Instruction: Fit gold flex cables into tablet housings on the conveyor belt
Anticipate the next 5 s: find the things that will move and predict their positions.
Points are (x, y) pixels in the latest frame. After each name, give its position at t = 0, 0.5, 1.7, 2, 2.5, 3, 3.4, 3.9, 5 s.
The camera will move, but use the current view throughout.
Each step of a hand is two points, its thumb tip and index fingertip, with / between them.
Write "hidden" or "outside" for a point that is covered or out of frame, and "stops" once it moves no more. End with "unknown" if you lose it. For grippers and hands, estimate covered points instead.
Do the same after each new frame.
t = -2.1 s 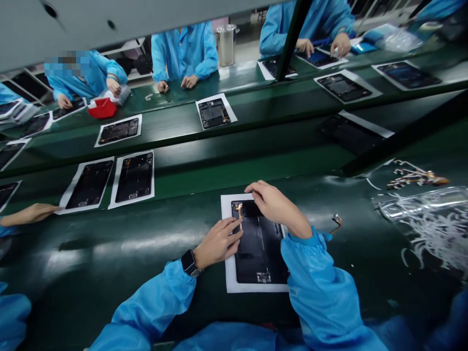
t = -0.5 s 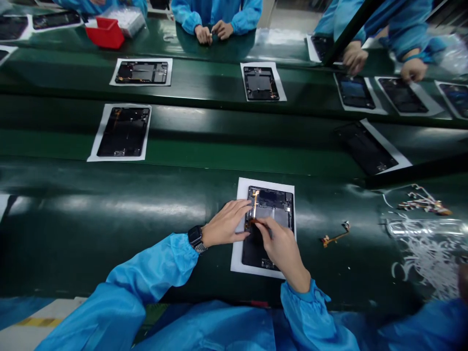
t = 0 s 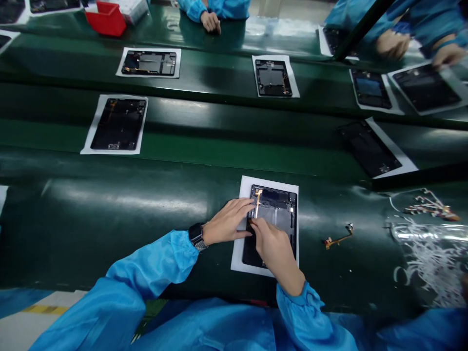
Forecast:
gold flex cable: (257, 204) (257, 203) (257, 205) (256, 206) (256, 205) (255, 205) (253, 205) (248, 204) (247, 202)
left hand: (253, 234)/(260, 208) (252, 236)/(259, 207) (250, 225)/(253, 225) (251, 224)/(253, 224) (250, 224)/(252, 224) (250, 225)/(252, 225) (247, 225)/(253, 225) (246, 222)/(251, 223) (248, 220)/(250, 222)
right hand: (256, 225)/(251, 227) (260, 224)/(256, 226) (256, 229)/(250, 226) (256, 229)/(250, 227) (254, 229)/(251, 230) (255, 228)/(253, 229) (261, 229)/(257, 230) (335, 276)/(329, 276) (373, 310)/(369, 305)

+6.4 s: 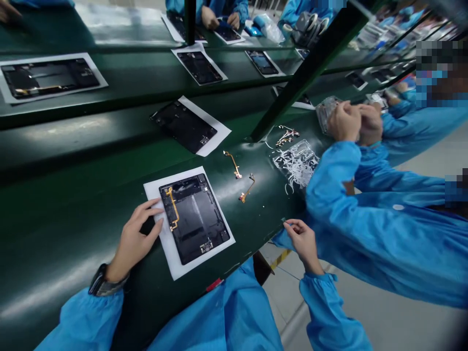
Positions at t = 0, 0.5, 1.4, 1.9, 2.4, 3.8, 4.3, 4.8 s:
black tablet housing on white sheet: (193, 216) (191, 216) (198, 217) (195, 214) (75, 167) (32, 174) stops
black tablet housing on white sheet: (184, 126) (184, 126) (184, 126) (184, 126) (184, 126) (149, 137) (166, 165) (198, 235)
gold flex cable: (248, 189) (248, 189) (247, 189) (248, 190) (248, 190) (248, 191) (252, 190) (248, 229)
left hand: (162, 219)/(164, 212) (161, 193)/(159, 185) (168, 186)/(166, 189) (155, 187)/(159, 189) (22, 112)/(15, 102) (185, 158)/(181, 152) (185, 189)/(185, 184) (216, 278)/(213, 277)
right hand: (284, 223)/(286, 223) (285, 224)/(285, 224) (242, 200)/(244, 199) (246, 201)/(248, 199) (240, 203)/(241, 198) (240, 200)/(239, 201) (254, 201)/(252, 198) (264, 235)/(260, 221)

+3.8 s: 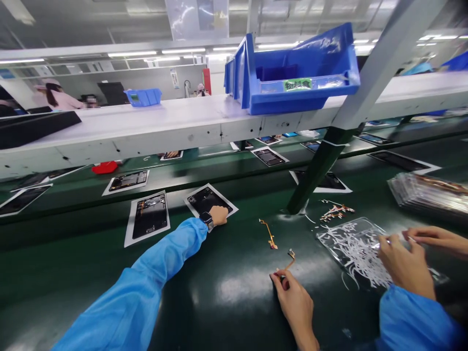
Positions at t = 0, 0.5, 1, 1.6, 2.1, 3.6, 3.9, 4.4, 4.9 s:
black tablet housing on white sheet: (208, 203) (215, 222) (228, 300) stops
gold flex cable: (287, 266) (289, 265) (276, 307) (213, 278) (210, 273) stops
left hand: (228, 220)/(226, 214) (223, 244)/(224, 240) outside (199, 302)/(206, 293) (203, 292)/(206, 289) (205, 295)/(211, 289) (207, 296)/(212, 291) stops
right hand: (275, 273)/(276, 276) (287, 275)/(289, 275) (285, 310)/(284, 294) (208, 265)/(209, 268) (206, 259)/(205, 262) (206, 263)/(207, 257) stops

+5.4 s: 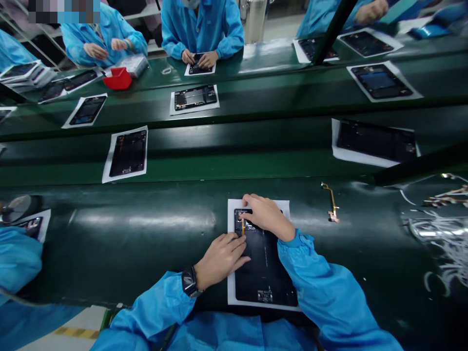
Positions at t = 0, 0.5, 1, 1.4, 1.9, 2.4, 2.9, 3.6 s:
left hand: (249, 258)/(247, 246) (245, 260)/(246, 247) (239, 258)/(245, 253) (239, 259)/(243, 235) (241, 261)/(243, 234) (241, 261)/(243, 235) (241, 263)/(244, 235) (242, 265)/(244, 235)
right hand: (244, 212)/(246, 206) (264, 239)/(266, 240) (254, 256)/(251, 253) (245, 254)/(241, 254) (247, 259)/(243, 253) (243, 257)/(239, 254) (245, 256)/(244, 254) (242, 256)/(240, 252)

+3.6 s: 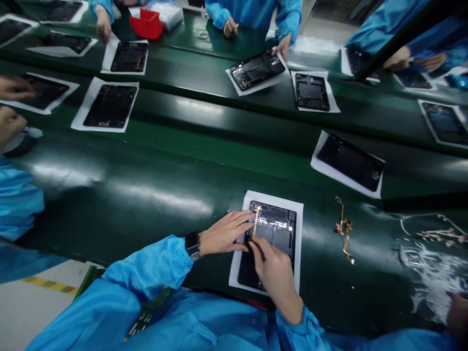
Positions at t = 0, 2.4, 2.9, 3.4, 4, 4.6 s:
black tablet housing on white sheet: (350, 162) hidden (259, 240) (255, 247) (259, 248) (259, 248)
gold flex cable: (347, 245) (374, 253) (398, 267) (371, 289) (269, 226) (249, 214)
right hand: (253, 245)/(249, 240) (384, 246)/(372, 242) (405, 255)/(393, 249) (380, 291)/(361, 278) (272, 210)/(269, 213) (248, 203)/(247, 204)

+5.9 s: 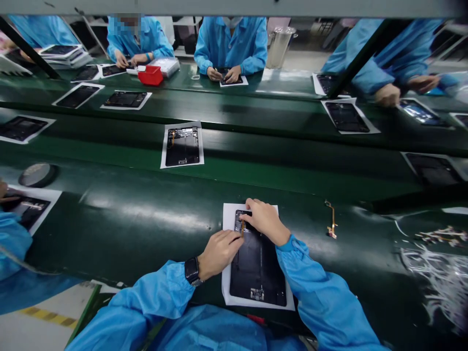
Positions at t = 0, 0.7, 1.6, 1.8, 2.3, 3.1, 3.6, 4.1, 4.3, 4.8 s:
left hand: (240, 245)/(244, 242) (242, 249)/(245, 246) (242, 248)/(245, 246) (242, 249)/(245, 246) (242, 249)/(244, 247) (237, 259)/(244, 253) (236, 260)/(243, 232) stops
right hand: (242, 216)/(248, 210) (243, 217)/(246, 210) (243, 217)/(247, 210) (243, 217)/(247, 210) (242, 217)/(247, 210) (258, 246)/(254, 245) (244, 253)/(237, 251) stops

